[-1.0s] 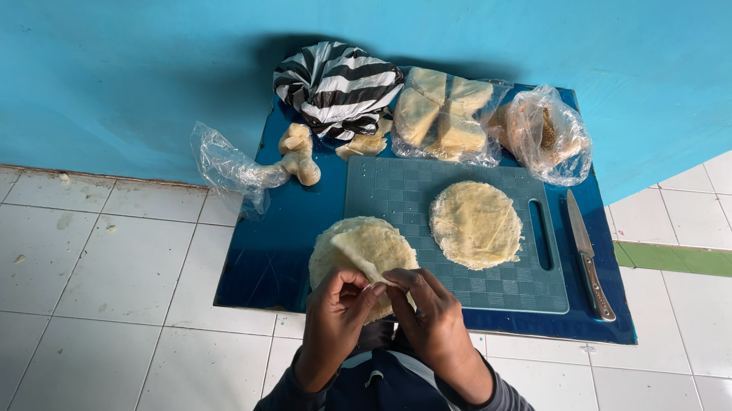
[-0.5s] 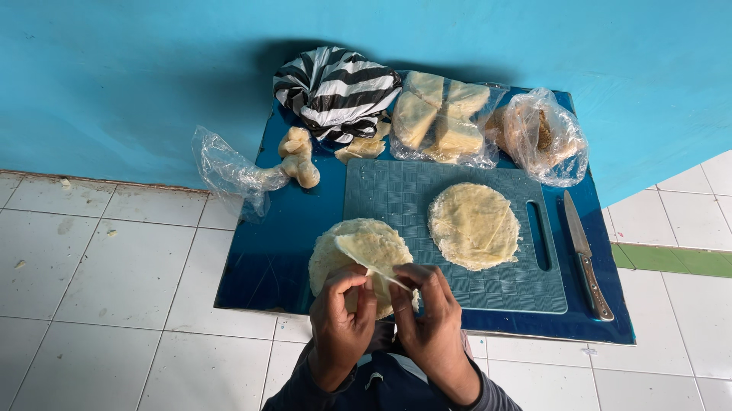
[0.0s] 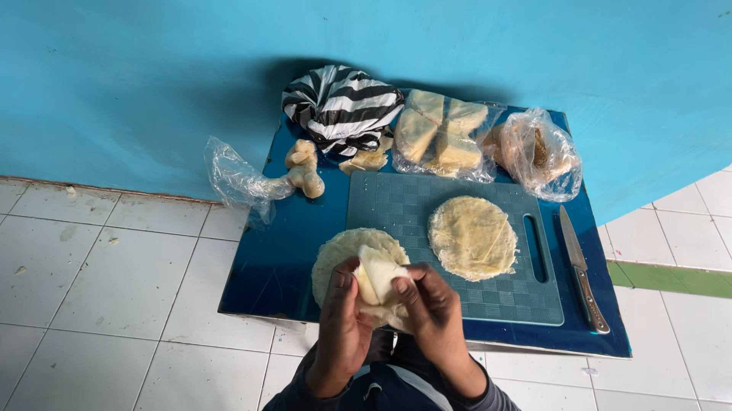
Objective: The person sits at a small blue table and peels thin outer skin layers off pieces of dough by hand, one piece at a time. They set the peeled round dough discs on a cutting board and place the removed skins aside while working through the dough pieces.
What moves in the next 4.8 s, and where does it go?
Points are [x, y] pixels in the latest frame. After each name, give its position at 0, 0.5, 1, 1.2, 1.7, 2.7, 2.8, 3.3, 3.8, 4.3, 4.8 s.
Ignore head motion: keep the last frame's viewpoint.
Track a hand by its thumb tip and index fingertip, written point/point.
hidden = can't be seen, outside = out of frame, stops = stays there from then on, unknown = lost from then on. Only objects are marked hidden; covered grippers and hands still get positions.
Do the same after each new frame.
thin pale dough sheet: [375, 281] [375, 290] [360, 284] [357, 277] [348, 284] [348, 281] [355, 279] [419, 307] [428, 325] [422, 317] [431, 336]
thin pale dough sheet: [389, 277] [406, 294] [415, 293] [427, 289] [471, 314] [473, 228] [473, 228] [476, 237] stops
left hand: [350, 281]/[362, 260] [366, 282]/[365, 273] [335, 277]/[333, 273] [322, 273]/[326, 267] [302, 268]/[306, 265] [312, 272]/[319, 265] [323, 274]/[329, 266] [427, 348]/[416, 344] [399, 312]/[392, 312] [414, 326]/[411, 326] [420, 339]/[421, 333]
right hand: [399, 285]/[393, 280] [437, 303]/[430, 293] [434, 284]/[433, 279] [466, 279]/[459, 276] [532, 289]/[511, 278] [450, 260]/[451, 241] [444, 264]/[449, 244] [452, 291]/[420, 278] [448, 329]/[439, 316] [431, 365]/[431, 340] [457, 344]/[450, 346]

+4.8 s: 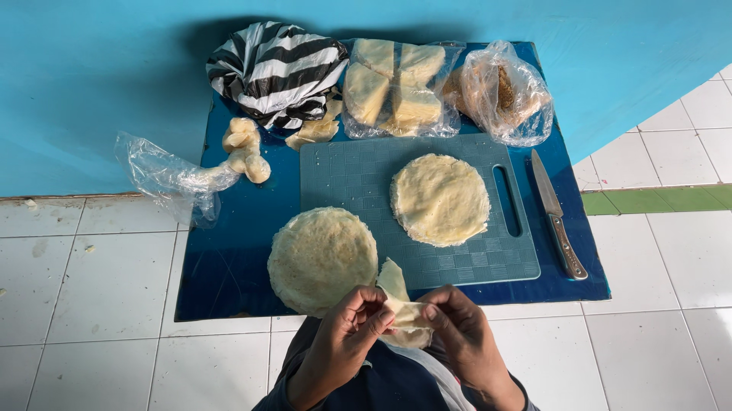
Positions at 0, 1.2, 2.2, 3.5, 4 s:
thin pale dough sheet: [400, 308] [415, 290] [357, 256] [293, 260] [284, 267]
thin pale dough sheet: hidden [425, 286] [407, 264] [466, 254] [434, 188]
left hand: [387, 315]/[390, 307] [382, 283]/[375, 272] [350, 225]/[352, 225] [265, 233]/[268, 229] [274, 252]/[279, 248]
right hand: [428, 313]/[422, 314] [447, 273]/[450, 272] [429, 234]/[418, 237] [522, 213]/[505, 211] [416, 202]/[418, 193]

